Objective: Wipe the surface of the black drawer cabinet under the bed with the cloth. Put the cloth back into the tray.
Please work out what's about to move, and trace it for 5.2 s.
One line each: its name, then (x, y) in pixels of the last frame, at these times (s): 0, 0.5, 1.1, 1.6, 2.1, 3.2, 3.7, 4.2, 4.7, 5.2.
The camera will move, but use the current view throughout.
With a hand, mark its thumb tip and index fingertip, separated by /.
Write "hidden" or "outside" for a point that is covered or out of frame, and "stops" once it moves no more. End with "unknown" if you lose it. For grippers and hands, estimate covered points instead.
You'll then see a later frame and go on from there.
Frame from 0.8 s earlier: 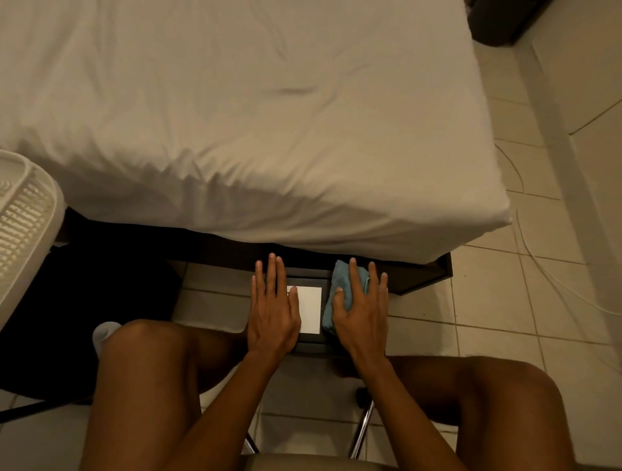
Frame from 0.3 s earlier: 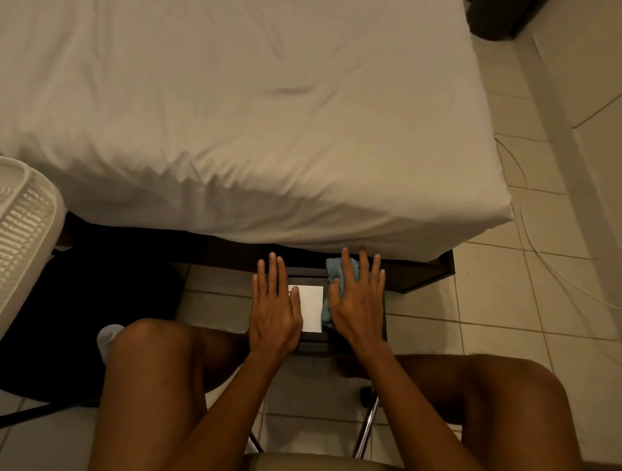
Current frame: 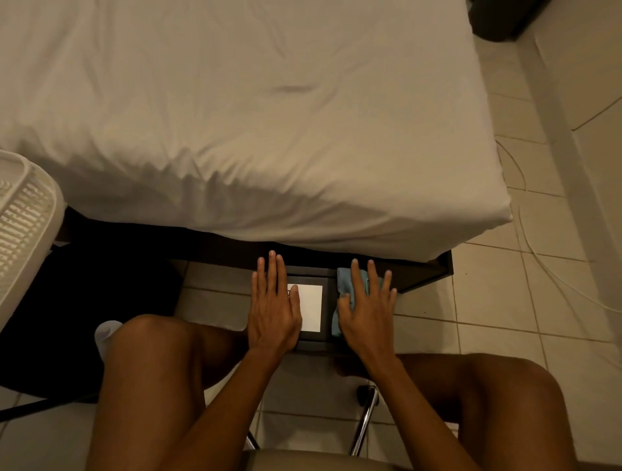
blue folded cloth: (347, 296) (353, 286) (353, 295) (337, 313) (342, 319) (347, 323) (345, 327) (303, 248) outside outside
left hand: (293, 287)/(275, 258) (304, 289)/(288, 258) (305, 290)/(290, 258) (301, 289)/(287, 258) (309, 289)/(290, 261) (336, 305)/(329, 287) (327, 309)/(329, 291) (261, 233)/(276, 202) outside outside
right hand: (344, 294)/(359, 263) (345, 276)/(360, 249) (355, 283)/(374, 262) (324, 302)/(337, 271) (353, 306)/(374, 281) (349, 306)/(366, 299) (352, 311)/(363, 306) (323, 239)/(323, 207) outside outside

